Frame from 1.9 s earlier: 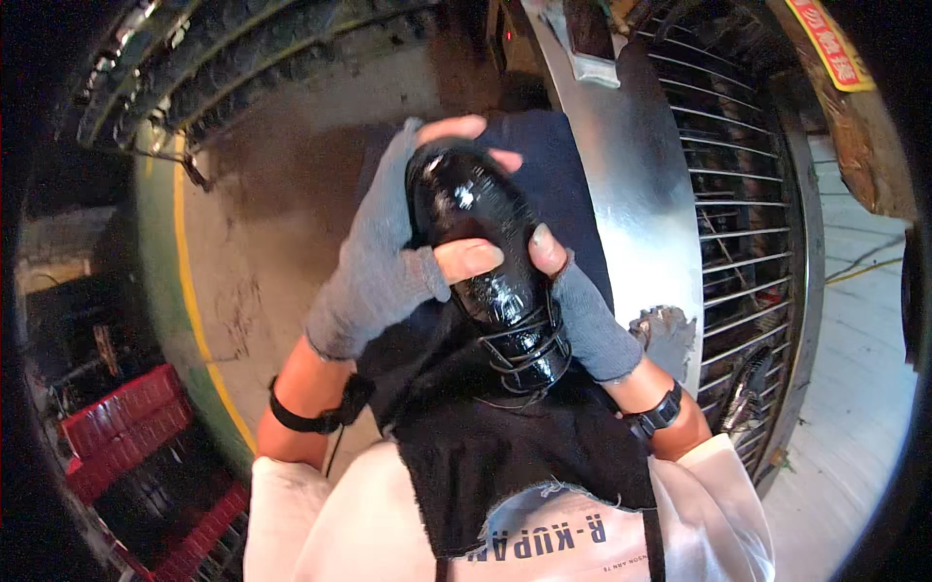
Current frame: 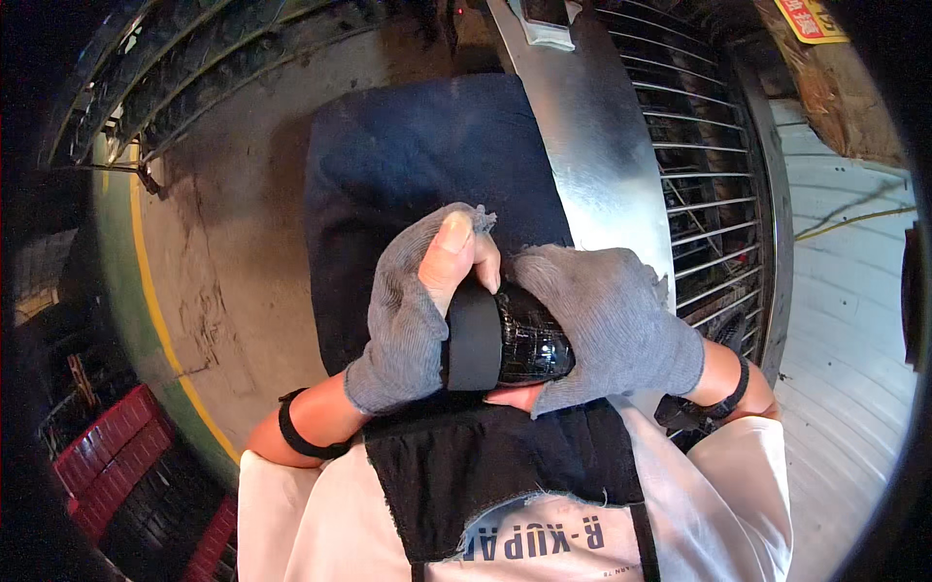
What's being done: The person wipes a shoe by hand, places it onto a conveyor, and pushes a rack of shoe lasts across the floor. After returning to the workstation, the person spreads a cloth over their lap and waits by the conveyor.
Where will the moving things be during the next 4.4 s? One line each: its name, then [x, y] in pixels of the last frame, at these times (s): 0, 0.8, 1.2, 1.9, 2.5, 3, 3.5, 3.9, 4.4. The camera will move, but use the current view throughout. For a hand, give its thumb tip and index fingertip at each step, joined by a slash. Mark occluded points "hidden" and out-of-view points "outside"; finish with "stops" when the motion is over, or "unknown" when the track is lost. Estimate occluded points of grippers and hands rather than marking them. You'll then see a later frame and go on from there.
glossy black leather shoe: [513, 335] [490, 236] [461, 166] [454, 215] [465, 250] [514, 211] [711, 310] [708, 322] [708, 322]
left hand: [460, 223]/[478, 277] [406, 129]/[455, 182] [387, 90]/[452, 115] [389, 200]/[408, 154] [363, 66]/[421, 69] [477, 139]/[471, 88] [459, 231]/[453, 228] [462, 253]/[455, 221] [440, 242]/[440, 216]
right hand: [520, 397]/[532, 289] [569, 155]/[495, 182] [443, 446]/[431, 338] [452, 213]/[457, 66] [478, 171]/[405, 196] [558, 207]/[526, 198] [708, 313]/[729, 291] [593, 123]/[568, 122] [589, 162]/[585, 159]

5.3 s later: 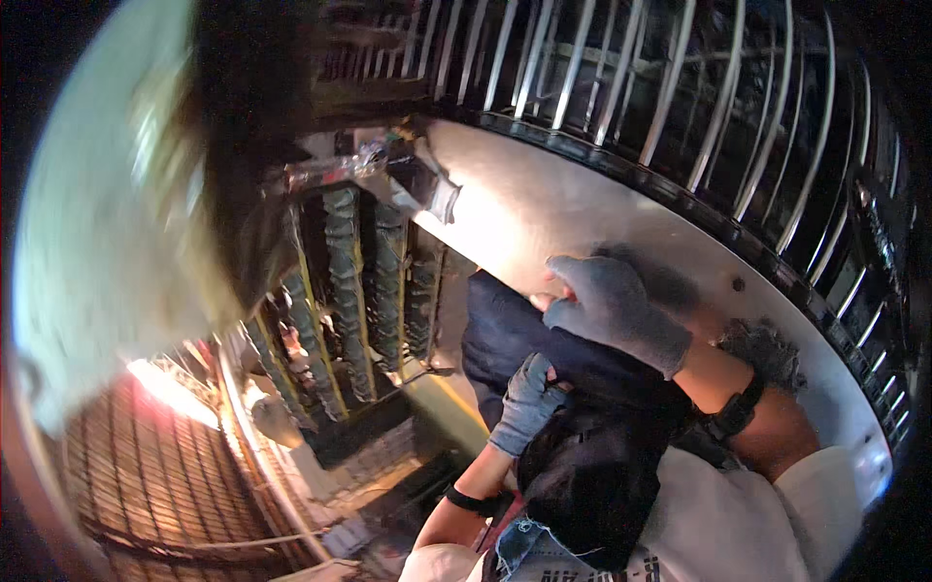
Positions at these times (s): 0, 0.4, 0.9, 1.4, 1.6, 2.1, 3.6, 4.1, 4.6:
left hand: [567, 386]/[547, 375] [534, 396]/[523, 388] [526, 407]/[524, 394] [497, 425]/[503, 413] [481, 440]/[490, 431] [520, 493]/[529, 487] [316, 415]/[320, 414] [318, 411]/[328, 408] [318, 413]/[328, 412]
right hand: [543, 304]/[555, 277] [570, 290]/[566, 265] [624, 283]/[585, 237] [525, 287]/[553, 284] [471, 319]/[491, 302] [331, 362]/[341, 358] [290, 311]/[292, 307] [291, 295]/[299, 291] [286, 324]/[290, 319]

